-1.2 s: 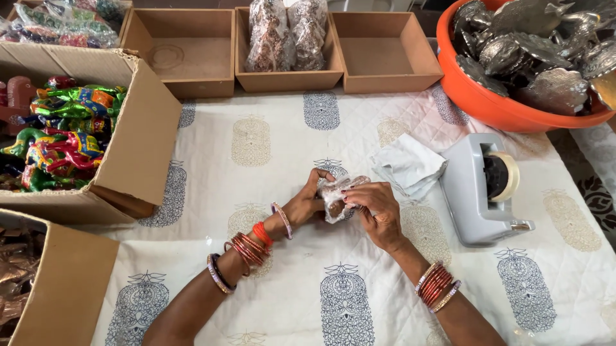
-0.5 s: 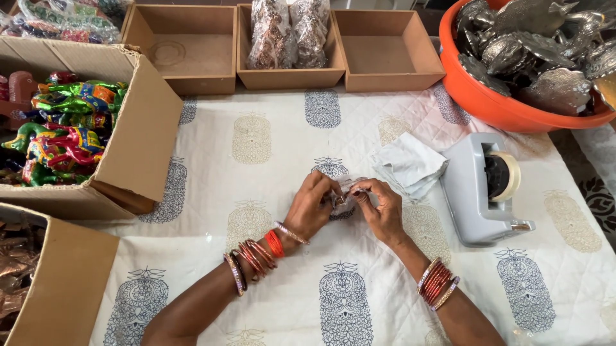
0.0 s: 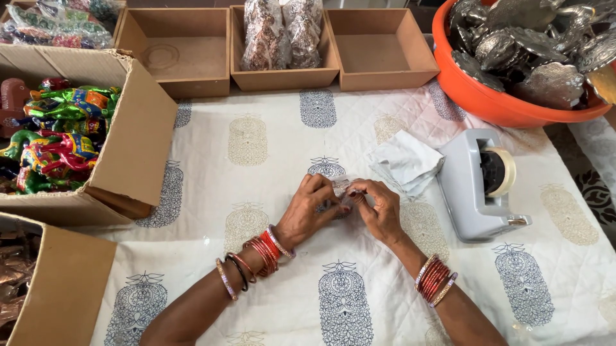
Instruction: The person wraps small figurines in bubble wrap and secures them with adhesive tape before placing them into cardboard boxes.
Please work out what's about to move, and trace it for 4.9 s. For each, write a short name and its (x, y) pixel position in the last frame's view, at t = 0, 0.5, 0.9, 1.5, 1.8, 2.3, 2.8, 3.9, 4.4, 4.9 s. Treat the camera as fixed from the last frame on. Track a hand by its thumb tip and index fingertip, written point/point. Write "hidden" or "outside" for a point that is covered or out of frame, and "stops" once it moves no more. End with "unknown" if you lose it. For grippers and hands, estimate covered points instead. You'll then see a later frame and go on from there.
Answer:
small copper figurine in bubble wrap: (343, 194) (345, 199) (348, 195) (349, 196) (347, 196) (342, 194) (344, 196) (355, 204) stops
strip of clear adhesive tape: hidden hidden hidden hidden hidden hidden hidden (515, 220) (521, 226) (520, 235)
left hand: (341, 213)/(336, 201) (343, 210)/(341, 191) (343, 224)/(353, 206) (344, 223)/(349, 206) (342, 220)/(346, 199) (342, 213)/(343, 200) (343, 216)/(338, 201) (351, 218)/(344, 213) (350, 219)/(346, 209) (351, 217)/(345, 208)
right hand: (355, 192)/(352, 188) (353, 195)/(353, 183) (355, 198)/(359, 167) (350, 189)/(341, 181) (353, 187)/(347, 181) (354, 198)/(348, 193) (367, 223)/(351, 201) (527, 222)/(522, 215) (538, 230)/(530, 228) (533, 245)/(523, 247)

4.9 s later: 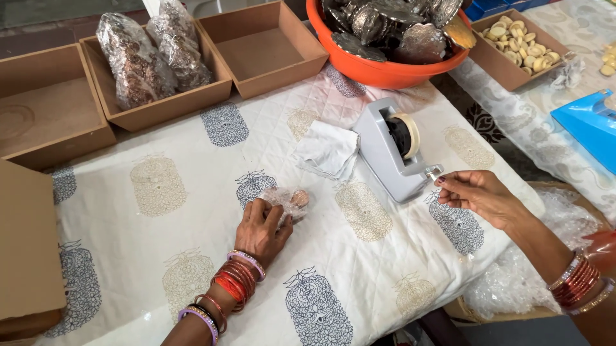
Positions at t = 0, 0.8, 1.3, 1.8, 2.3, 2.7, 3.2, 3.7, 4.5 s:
small copper figurine in bubble wrap: (288, 202) (285, 202) (284, 200) (281, 200) (285, 196) (285, 195) (291, 198) (290, 205) (243, 186)
strip of clear adhesive tape: (434, 178) (400, 205) (293, 199) (286, 197) hidden hidden hidden hidden hidden
left hand: (289, 220)/(280, 213) (287, 220)/(278, 215) (289, 222)/(281, 210) (291, 221)/(283, 209) (290, 223)/(277, 201) (289, 221)/(288, 199) (291, 220)/(285, 196) (294, 232)/(280, 199) (230, 195)/(234, 183)
right hand: (445, 182)/(440, 187) (408, 207)/(403, 208) (303, 199)/(298, 198) (292, 197)/(289, 198) (288, 202)/(287, 190) (291, 199)/(295, 181) (302, 207)/(302, 181) (306, 209)/(308, 181) (301, 212)/(299, 184)

